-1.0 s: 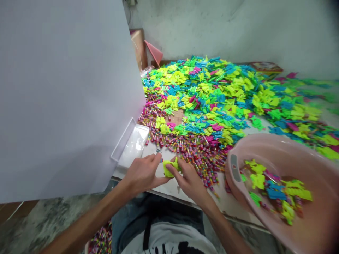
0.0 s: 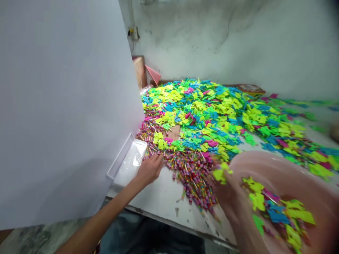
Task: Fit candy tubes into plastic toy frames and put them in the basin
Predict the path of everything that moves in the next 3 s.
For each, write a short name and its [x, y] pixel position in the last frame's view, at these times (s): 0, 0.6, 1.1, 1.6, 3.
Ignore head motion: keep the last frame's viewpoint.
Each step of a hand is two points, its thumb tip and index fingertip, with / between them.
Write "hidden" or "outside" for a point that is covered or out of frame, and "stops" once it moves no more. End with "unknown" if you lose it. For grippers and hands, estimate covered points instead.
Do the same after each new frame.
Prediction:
yellow plastic toy frame: [163, 145] [163, 145] [169, 163] [171, 177] [152, 190]
candy tube: hidden hidden [157, 160] [162, 166] hidden
left hand: [164, 164]/[165, 159] [156, 158]/[157, 152] [158, 157]/[156, 159] [161, 167]/[163, 166] [158, 198]/[148, 181]
right hand: [225, 171]/[216, 168] [163, 147]/[166, 144] [171, 161]/[170, 161] [169, 171]/[166, 172] [150, 183]/[151, 182]

